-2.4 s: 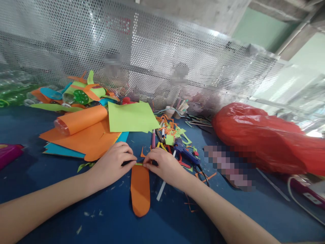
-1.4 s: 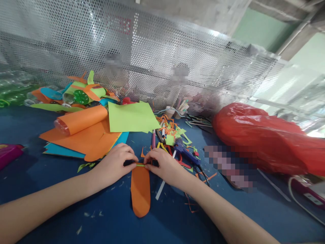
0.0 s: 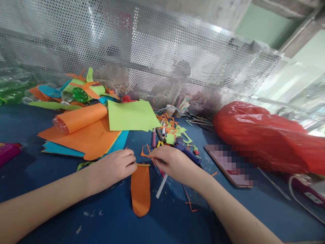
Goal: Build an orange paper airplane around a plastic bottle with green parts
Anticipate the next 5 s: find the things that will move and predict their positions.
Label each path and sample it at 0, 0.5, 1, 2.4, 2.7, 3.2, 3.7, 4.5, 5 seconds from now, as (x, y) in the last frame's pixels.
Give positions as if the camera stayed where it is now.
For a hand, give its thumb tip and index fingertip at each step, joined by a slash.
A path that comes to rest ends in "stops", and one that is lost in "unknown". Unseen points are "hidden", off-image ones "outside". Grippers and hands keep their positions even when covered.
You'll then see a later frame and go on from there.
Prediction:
orange paper wing with green strip: (141, 190) (141, 189) (141, 190) (124, 181) (132, 187) (133, 171) (141, 172) (146, 175) (145, 173)
left hand: (132, 166)/(136, 171) (132, 166)/(137, 169) (132, 165)/(137, 169) (138, 150)/(142, 157) (138, 159)/(139, 154) (134, 147)/(133, 147) (135, 148)/(135, 149) (134, 152)/(135, 156) (138, 160)/(143, 153)
right hand: (154, 160)/(146, 160) (150, 170)/(146, 171) (155, 163)/(151, 164) (145, 163)/(141, 162) (144, 163)/(140, 160) (145, 162)/(145, 151) (150, 153)/(148, 152) (149, 155)/(147, 155) (157, 150)/(156, 150)

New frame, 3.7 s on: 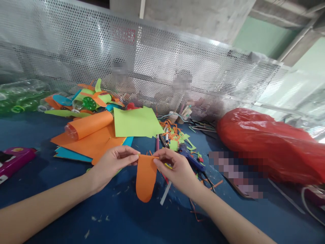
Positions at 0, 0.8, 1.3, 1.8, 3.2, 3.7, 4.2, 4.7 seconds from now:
orange paper wing with green strip: (146, 178) (152, 181) (150, 180) (143, 152) (124, 132) (127, 131) stops
scissors with yellow and red handles: (166, 146) (166, 146) (166, 146) (167, 153) (161, 162) (162, 167) stops
left hand: (140, 154)/(140, 155) (140, 158)/(141, 162) (143, 166)/(147, 159) (137, 153)/(136, 146) (129, 142)/(130, 137) (134, 145)/(133, 141) (136, 147)/(134, 143) (136, 148)/(135, 145)
right hand: (155, 159)/(153, 158) (154, 161)/(152, 161) (161, 156)/(159, 157) (170, 156)/(172, 155) (166, 145)/(153, 171) (151, 170)/(161, 179) (150, 172)/(159, 178) (149, 172)/(159, 178)

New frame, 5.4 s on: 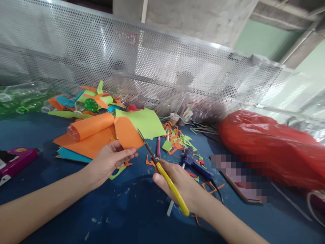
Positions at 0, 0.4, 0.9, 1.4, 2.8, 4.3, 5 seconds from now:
orange paper wing with green strip: (128, 133) (128, 133) (129, 133) (129, 134) (134, 143) (139, 142) (136, 141)
scissors with yellow and red handles: (160, 168) (161, 168) (161, 169) (162, 170) (167, 146) (167, 153) (168, 149)
left hand: (137, 149)/(136, 146) (137, 149)/(136, 146) (136, 149)/(137, 146) (137, 150)/(136, 147) (135, 150)/(122, 131) (141, 157)/(135, 137) (139, 154)/(139, 142)
right hand: (151, 174)/(160, 179) (151, 173)/(160, 179) (152, 175)/(159, 180) (152, 175)/(160, 180) (164, 150)/(164, 147) (166, 151)/(174, 156) (165, 146)/(164, 152)

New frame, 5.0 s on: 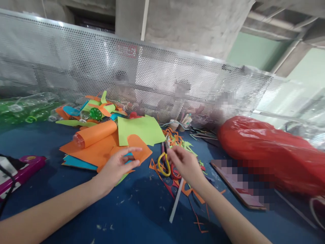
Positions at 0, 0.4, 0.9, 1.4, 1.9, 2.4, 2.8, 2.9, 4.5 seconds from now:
orange paper wing with green strip: (139, 148) (146, 152) (144, 158) (145, 156) (142, 182) (188, 226) (159, 211) (163, 199) (163, 202)
plastic bottle wrapped in orange paper: (97, 134) (97, 134) (99, 131) (109, 128) (128, 154) (123, 186) (120, 198) (125, 200) (116, 196)
left hand: (141, 160)/(141, 149) (143, 167)/(143, 147) (101, 137)/(93, 120) (100, 123)/(105, 128) (116, 135)/(127, 153) (113, 173)/(127, 162) (129, 176)/(135, 157) (135, 184)/(136, 155) (132, 184)/(140, 156)
right hand: (165, 153)/(165, 158) (154, 162)/(155, 165) (161, 160)/(156, 153) (164, 158)/(156, 155) (156, 174)/(152, 174) (162, 188)/(156, 187) (151, 182)/(152, 177) (151, 177)/(152, 173) (166, 176)/(165, 176)

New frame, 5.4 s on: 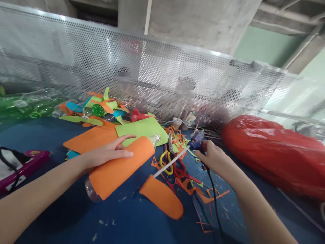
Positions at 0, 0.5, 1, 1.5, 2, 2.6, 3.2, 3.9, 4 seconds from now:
plastic bottle wrapped in orange paper: (122, 166) (122, 168) (125, 173) stops
blue hot glue gun: (197, 142) (198, 143) (185, 149) (181, 163) (176, 164) (175, 168) (177, 165) (179, 164) (180, 164)
left hand: (133, 150)/(135, 137) (136, 162)/(132, 142) (140, 170)/(134, 148) (138, 162)/(131, 147) (138, 160)/(132, 148) (140, 162)/(135, 150) stops
right hand: (195, 150)/(199, 145) (186, 142)/(190, 145) (177, 147)/(173, 156) (170, 165)/(173, 176) (165, 168)/(164, 171) (163, 172)/(163, 178) (164, 168)/(161, 167) (166, 166)/(162, 164) (166, 166)/(163, 164)

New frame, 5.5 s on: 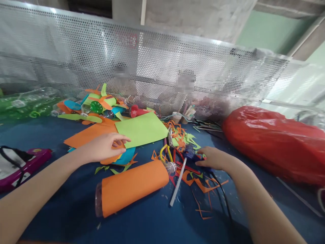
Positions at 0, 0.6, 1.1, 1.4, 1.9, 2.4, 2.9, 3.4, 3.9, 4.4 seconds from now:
orange paper wing with green strip: (113, 155) (113, 155) (113, 155) (113, 155) (114, 148) (133, 136) (168, 184) (161, 196) (154, 197) (154, 198)
plastic bottle wrapped in orange paper: (134, 187) (134, 185) (155, 137) (157, 133) (132, 171) (132, 174) (140, 166) (134, 164) stops
left hand: (129, 148)/(130, 142) (130, 153)/(131, 151) (126, 140)/(126, 141) (117, 140)/(115, 138) (117, 144)/(115, 141) (118, 126)/(116, 124) (156, 175)/(153, 161) (145, 171)/(146, 153) (143, 174)/(148, 157) (140, 174)/(148, 158)
right hand: (196, 161)/(196, 156) (164, 179)/(155, 152) (172, 156)/(171, 134) (171, 149)/(176, 126) (160, 177)/(151, 148) (170, 173)/(160, 146) (165, 160)/(167, 159) (164, 168)/(163, 166) (159, 168)/(158, 167) (160, 169)/(159, 169)

